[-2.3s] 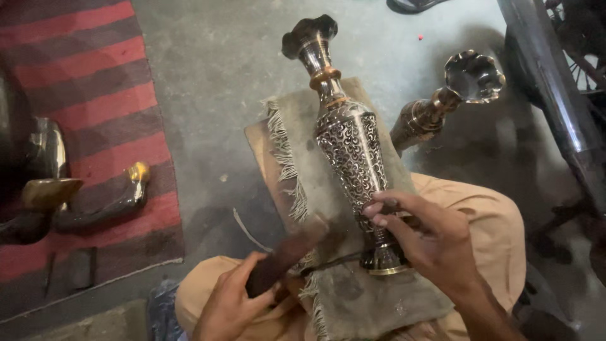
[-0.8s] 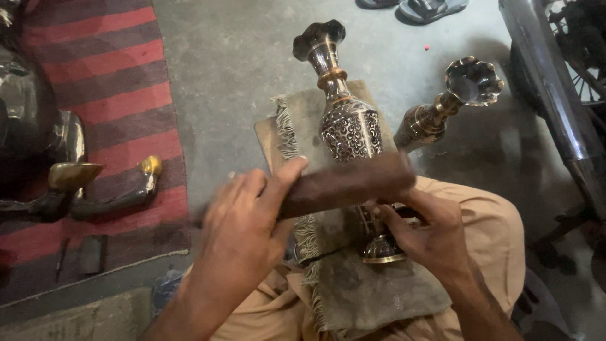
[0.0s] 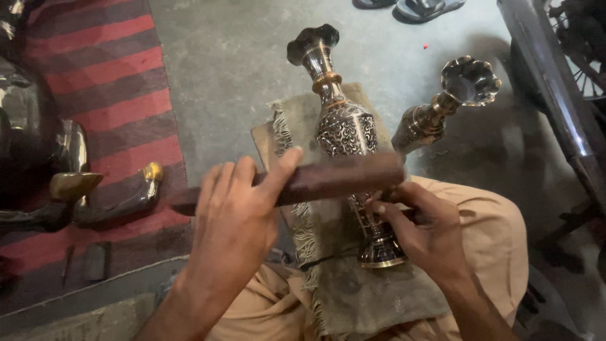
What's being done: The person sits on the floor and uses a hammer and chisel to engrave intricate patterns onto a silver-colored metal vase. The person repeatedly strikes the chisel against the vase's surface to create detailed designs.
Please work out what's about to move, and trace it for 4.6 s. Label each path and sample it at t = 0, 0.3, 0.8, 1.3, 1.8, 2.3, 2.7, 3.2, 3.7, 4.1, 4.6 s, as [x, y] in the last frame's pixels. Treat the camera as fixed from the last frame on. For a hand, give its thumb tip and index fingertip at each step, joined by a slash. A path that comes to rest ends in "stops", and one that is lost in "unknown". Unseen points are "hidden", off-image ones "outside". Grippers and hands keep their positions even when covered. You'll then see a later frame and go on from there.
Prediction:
dark wooden mallet stick: [298, 184] [301, 182] [304, 180] [322, 173] [314, 180] [312, 172] [307, 171] [335, 160] [319, 166] [343, 160] [344, 154]
left hand: [266, 198]/[296, 150] [270, 192]/[303, 143] [280, 215]/[287, 158] [287, 202]/[318, 136] [270, 194]/[308, 143] [284, 191]/[312, 137] [282, 184]/[316, 126] [286, 173]/[332, 122] [295, 200]/[309, 142] [306, 190]/[337, 122] [291, 166]/[336, 125]
right hand: [380, 208]/[378, 190] [377, 209]/[375, 191] [388, 206]/[386, 177] [382, 208]/[384, 186] [379, 210]/[379, 188] [379, 211]/[378, 191] [378, 211]/[376, 188] [379, 207]/[377, 189] [383, 208]/[382, 182] stops

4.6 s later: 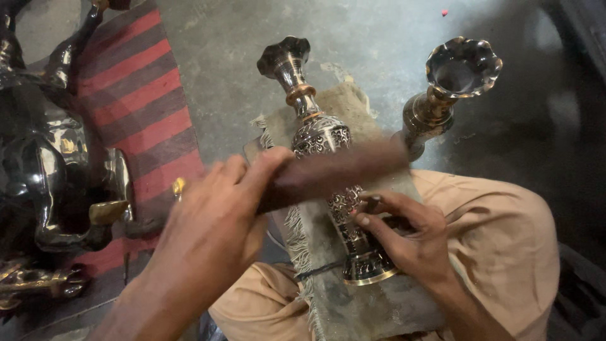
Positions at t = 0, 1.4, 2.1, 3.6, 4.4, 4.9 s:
dark wooden mallet stick: [298, 181] [275, 181] [270, 257] [290, 283] [284, 264] [256, 264]
small metal chisel: [370, 204] hidden [410, 193] [327, 231] [329, 228] [327, 225]
left hand: [247, 198]/[285, 155] [241, 192]/[291, 143] [273, 281]/[262, 240] [310, 307]/[280, 273] [288, 296]/[260, 254] [289, 288]/[255, 253]
right hand: [364, 218]/[365, 196] [360, 213]/[357, 196] [406, 203]/[402, 188] [341, 249]/[324, 230] [342, 245]/[326, 233] [342, 243]/[323, 223]

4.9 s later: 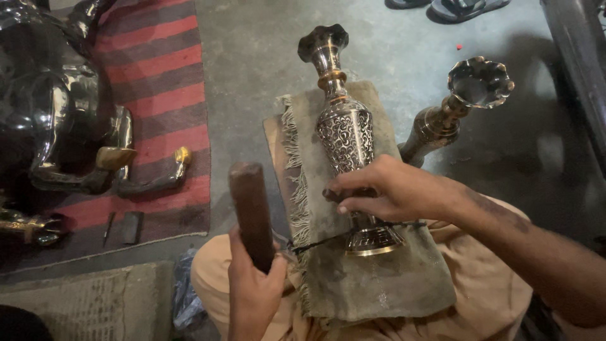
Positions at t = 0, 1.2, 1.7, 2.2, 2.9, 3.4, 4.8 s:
dark wooden mallet stick: [254, 225] [266, 220] [281, 219] [271, 210] [269, 208] [270, 186] [267, 177]
small metal chisel: [332, 195] [335, 192] [339, 191] [348, 180] [347, 175] stops
left hand: [281, 254]/[255, 214] [277, 243]/[261, 200] [276, 246]/[264, 200] [288, 247]/[266, 204] [262, 229]/[262, 181] [265, 218]/[261, 166] [264, 208]/[263, 157]
right hand: [344, 213]/[328, 194] [346, 209]/[333, 195] [351, 207]/[334, 186] [353, 193]/[340, 170] [353, 191]/[344, 171] stops

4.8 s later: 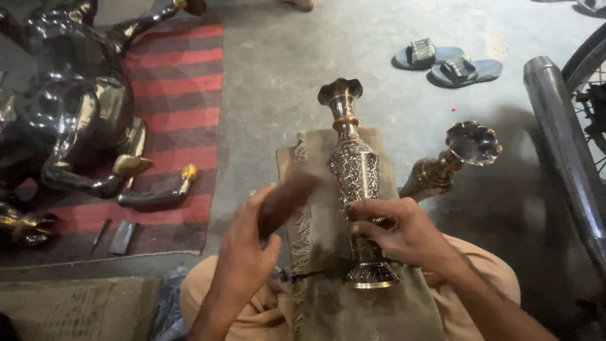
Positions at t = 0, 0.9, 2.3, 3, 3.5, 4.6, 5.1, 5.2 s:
dark wooden mallet stick: [276, 208] [283, 221] [296, 212] [297, 209] [295, 214] [298, 207] [297, 198] [299, 218]
small metal chisel: [351, 213] [355, 218] [353, 221] [353, 219] [354, 221] [364, 224] stops
left hand: [269, 238]/[276, 190] [279, 251]/[274, 211] [274, 237]/[282, 189] [280, 232]/[284, 186] [272, 230]/[288, 189] [285, 246]/[280, 206] [282, 237]/[299, 188] [269, 241]/[293, 197]
right hand: [355, 227]/[349, 210] [360, 236]/[351, 217] [358, 236]/[350, 217] [357, 237]/[350, 219] [358, 236]/[350, 215] [368, 241]/[360, 217] [366, 243]/[356, 228] [364, 240]/[357, 225]

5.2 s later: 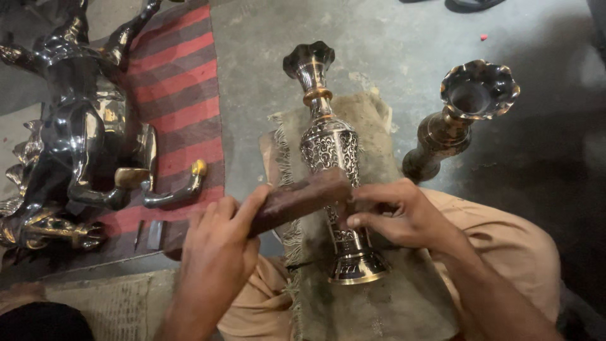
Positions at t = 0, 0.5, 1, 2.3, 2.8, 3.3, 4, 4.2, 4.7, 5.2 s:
dark wooden mallet stick: [270, 210] [272, 197] [279, 193] [276, 194] [257, 222] [261, 264] [261, 264] [272, 257] [264, 229] [247, 218]
small metal chisel: [348, 207] [346, 204] [345, 202] [344, 202] [403, 183] [425, 201] [370, 212] [350, 212] [346, 210] [345, 213]
engraved silver and black vase: [331, 159] [331, 159] [331, 159] [331, 159] [331, 159] [322, 170] [298, 164] stops
left hand: [248, 235]/[262, 187] [263, 222]/[256, 169] [254, 218]/[260, 170] [258, 221]/[259, 172] [258, 256]/[249, 214] [394, 290]/[396, 281] [330, 272]/[325, 258] [277, 275]/[272, 240] [256, 261]/[254, 212] [222, 228]/[246, 188]
right hand: [352, 221]/[342, 206] [350, 220]/[341, 206] [350, 220]/[343, 204] [350, 219]/[341, 204] [394, 194]/[391, 183] [416, 207]/[417, 186] [364, 220]/[362, 200] [344, 225]/[343, 201] [344, 223]/[342, 202] [342, 221]/[345, 207]

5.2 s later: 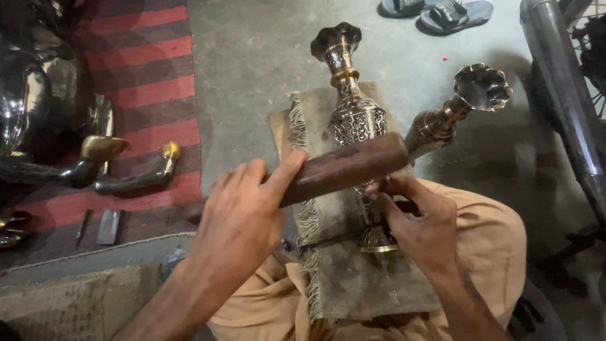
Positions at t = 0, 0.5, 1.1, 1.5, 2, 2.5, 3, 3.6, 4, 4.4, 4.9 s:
dark wooden mallet stick: [308, 181] [300, 184] [301, 175] [295, 168] [309, 161] [319, 163] [316, 157] [297, 172] [312, 167] [306, 166] [300, 159]
left hand: [263, 198]/[302, 152] [264, 198]/[301, 153] [272, 187]/[306, 144] [271, 176]/[306, 135] [283, 173]/[319, 125] [287, 199]/[294, 143] [285, 196]/[297, 137] [274, 186]/[309, 139] [282, 186]/[307, 138] [278, 173]/[311, 130] [282, 172]/[312, 129]

